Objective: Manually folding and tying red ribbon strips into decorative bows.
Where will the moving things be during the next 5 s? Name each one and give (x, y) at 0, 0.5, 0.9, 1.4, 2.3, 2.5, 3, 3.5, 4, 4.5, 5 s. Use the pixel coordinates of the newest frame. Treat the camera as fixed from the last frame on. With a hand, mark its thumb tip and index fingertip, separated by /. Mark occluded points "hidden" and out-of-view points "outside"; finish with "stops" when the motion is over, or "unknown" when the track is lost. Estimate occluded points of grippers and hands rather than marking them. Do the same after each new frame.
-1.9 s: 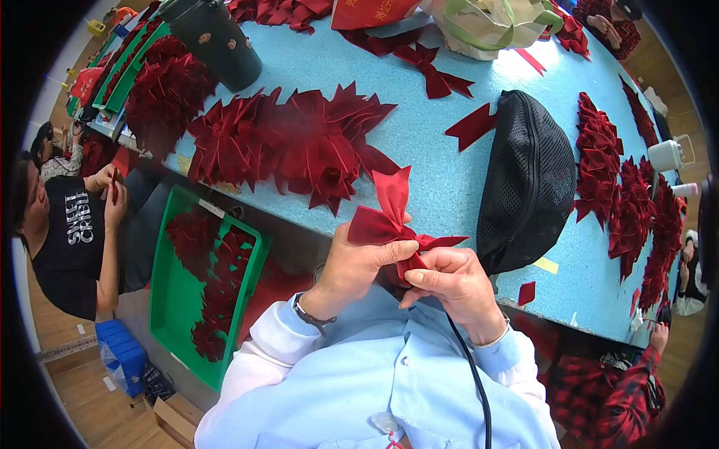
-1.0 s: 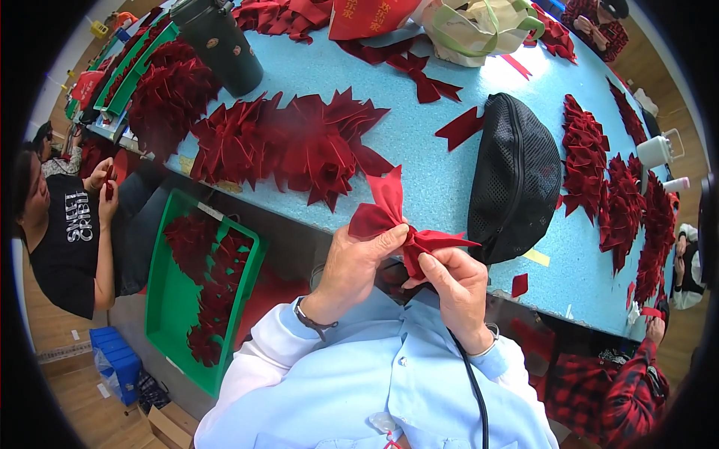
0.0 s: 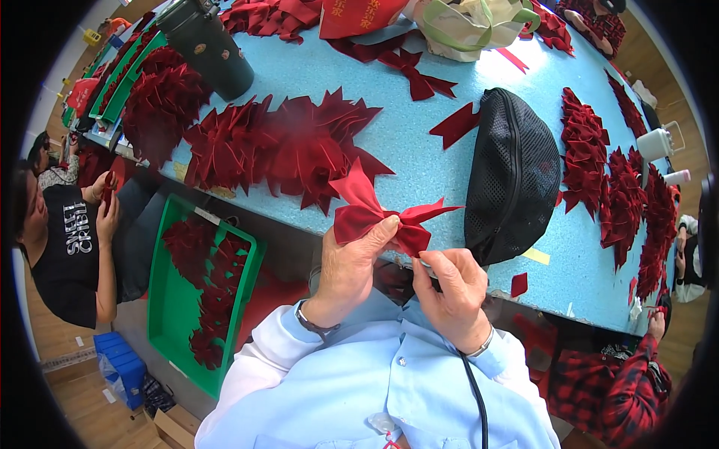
red velvet ribbon bow: (390, 219) (388, 224) (396, 225) (405, 236) (407, 257) (405, 253) (395, 247) (391, 236) (400, 240) (400, 242) (408, 248)
left hand: (390, 217)/(391, 214) (394, 224)/(392, 223) (396, 221)/(391, 221) (405, 242)/(408, 238) (400, 264)/(392, 225) (397, 256)/(396, 228) (398, 241)/(401, 242) (395, 233)/(396, 236) (408, 242)/(405, 243) (409, 240)/(403, 238) (417, 253)/(412, 250)
right hand: (421, 262)/(429, 255) (421, 259)/(423, 255) (400, 292)/(402, 291) (425, 259)/(428, 256) (421, 269)/(423, 270) (420, 268)/(420, 271) (433, 267)/(433, 263) (430, 279)/(434, 271) (422, 276)/(429, 269) (415, 280)/(413, 268) (421, 286)/(413, 287)

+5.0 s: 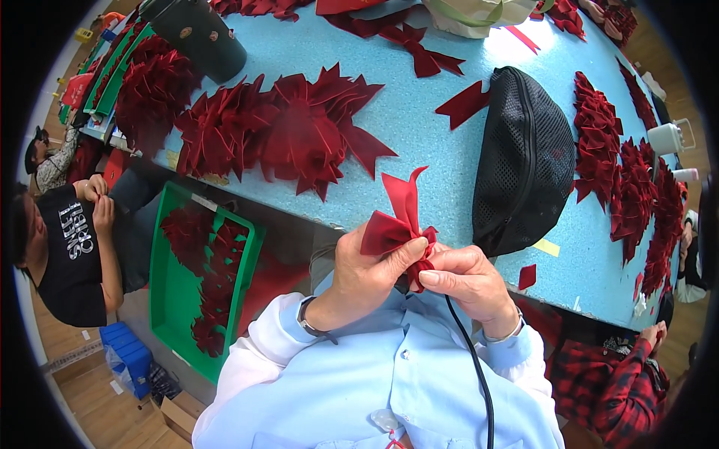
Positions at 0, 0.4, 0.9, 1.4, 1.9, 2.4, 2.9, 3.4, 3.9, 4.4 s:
red velvet ribbon bow: (411, 238) (409, 236) (406, 241) (403, 237) (400, 225) (402, 222) (425, 234) (417, 263) (421, 272) (421, 257)
left hand: (421, 244)/(415, 239) (417, 237)/(410, 232) (414, 243)/(410, 238) (412, 236)/(407, 229) (391, 218)/(398, 211) (387, 214)/(394, 207) (388, 244)/(362, 196) (414, 260)/(425, 248) (422, 276)/(427, 282) (425, 243)/(434, 253)
right hand: (425, 279)/(416, 279) (432, 269)/(425, 265) (431, 276)/(417, 267) (421, 276)/(412, 279) (422, 272)/(418, 267) (436, 250)/(448, 231) (468, 241)/(475, 226) (498, 228)/(499, 212) (435, 236)/(430, 233) (449, 238)/(450, 220)

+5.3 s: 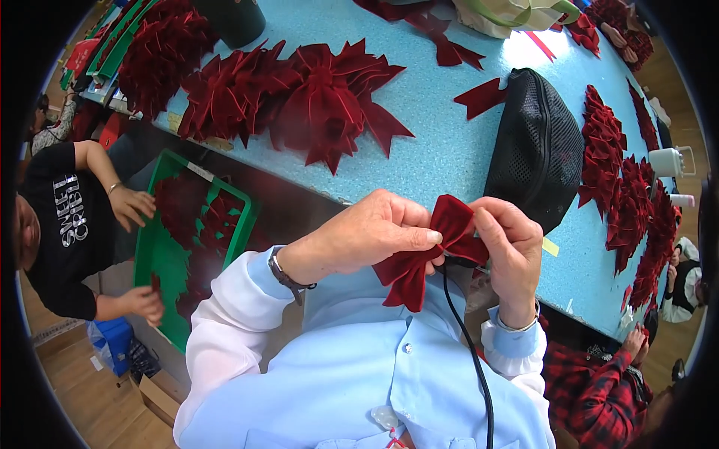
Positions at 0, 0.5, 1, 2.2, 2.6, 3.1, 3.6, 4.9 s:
red velvet ribbon bow: (434, 247) (436, 252) (440, 252) (433, 250) (436, 248) (429, 209) (428, 211) (436, 208)
left hand: (439, 236)/(445, 244) (440, 245)/(450, 246) (452, 247)/(449, 254) (452, 242)/(436, 259) (454, 240)/(437, 255) (443, 191)/(430, 210) (442, 187)/(435, 203) (456, 190)/(446, 207)
right hand: (472, 220)/(470, 206) (465, 230)/(463, 214) (470, 227)/(472, 206) (452, 218)/(446, 210) (464, 212)/(455, 199) (440, 247)/(430, 241) (423, 264)/(418, 264) (433, 255)/(422, 257)

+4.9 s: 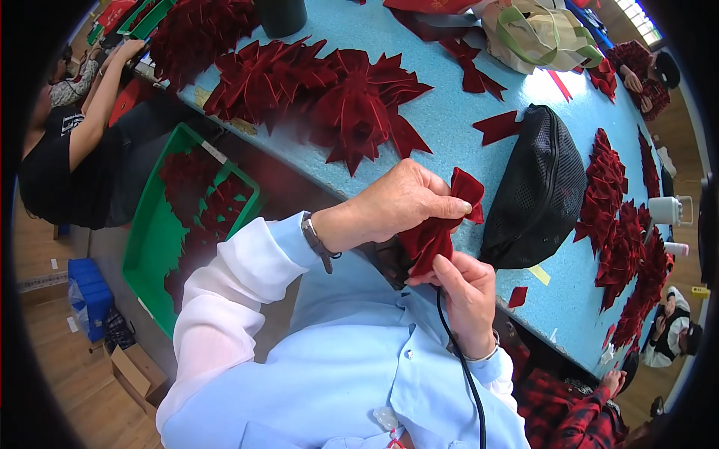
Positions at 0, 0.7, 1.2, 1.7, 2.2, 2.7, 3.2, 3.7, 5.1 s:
red velvet ribbon bow: (446, 220) (443, 249) (437, 260) (425, 273) (434, 263) (428, 256) (423, 251) (433, 245) (412, 245)
left hand: (468, 205)/(456, 220) (456, 247)/(454, 248) (435, 264)/(444, 254) (423, 278)/(431, 271) (433, 264)/(438, 253) (433, 258)/(435, 249) (430, 252)/(433, 243) (429, 255)/(439, 231) (428, 239)/(428, 238)
right hand: (437, 263)/(426, 264) (500, 238)/(502, 232) (464, 240)/(468, 234) (468, 226)/(470, 224) (459, 230)/(454, 234) (449, 224)/(449, 225) (485, 208)/(475, 200) (447, 247)/(445, 227) (455, 213)/(460, 207)

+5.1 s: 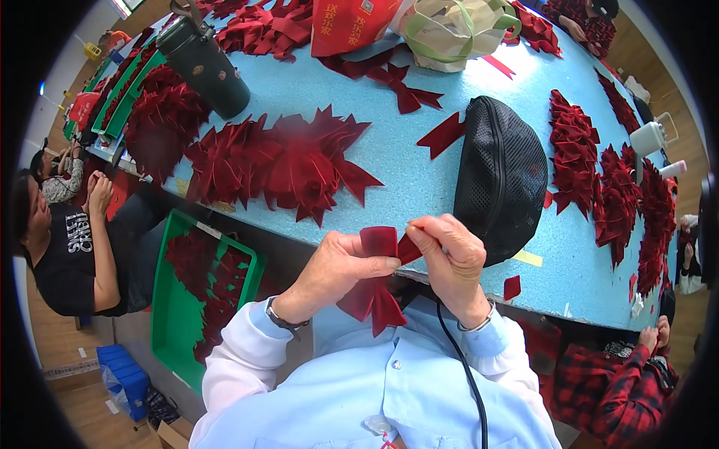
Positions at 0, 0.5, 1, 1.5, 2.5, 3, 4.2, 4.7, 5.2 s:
red velvet ribbon bow: (381, 273) (380, 275) (386, 251) (390, 253) (400, 250) (421, 239) (435, 249) (413, 262) (418, 250)
left hand: (394, 264)/(395, 263) (394, 259)/(396, 257) (393, 243)/(399, 235) (381, 216)/(388, 212) (391, 218)/(389, 200) (387, 261)/(387, 254) (403, 266)/(393, 258) (371, 277)/(368, 278) (381, 266)/(371, 253)
right hand: (413, 233)/(414, 227) (395, 264)/(385, 252) (406, 239)/(399, 228) (385, 257)/(384, 241) (403, 242)/(395, 237) (424, 226)/(418, 219) (417, 246)/(422, 238) (403, 275)/(418, 259) (385, 270)/(404, 258)

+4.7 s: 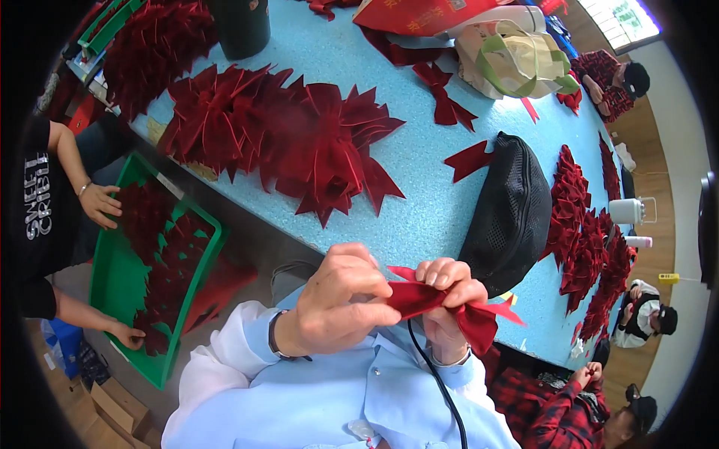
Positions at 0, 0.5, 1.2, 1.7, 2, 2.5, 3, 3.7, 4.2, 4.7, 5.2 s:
red velvet ribbon bow: (444, 301) (449, 288) (439, 283) (441, 291) (445, 286) (445, 287) (434, 287) (439, 285) (429, 284) (425, 288) (425, 278)
left hand: (389, 304)/(394, 310) (401, 294)/(398, 281) (443, 279)/(441, 252) (452, 257)/(451, 249) (451, 192)/(447, 178) (443, 267)/(450, 241) (425, 250)/(434, 238) (408, 239)/(416, 221) (422, 244)/(426, 231) (429, 267)/(434, 260) (426, 241)/(433, 225)
right hand: (432, 313)/(446, 297) (412, 303)/(432, 293) (408, 287)/(408, 278) (434, 284)/(416, 281) (442, 280)/(423, 279) (445, 274)/(424, 271) (434, 278)/(414, 275) (441, 274)/(420, 276) (424, 278)/(409, 272) (417, 281)/(404, 274) (414, 279)/(408, 268)

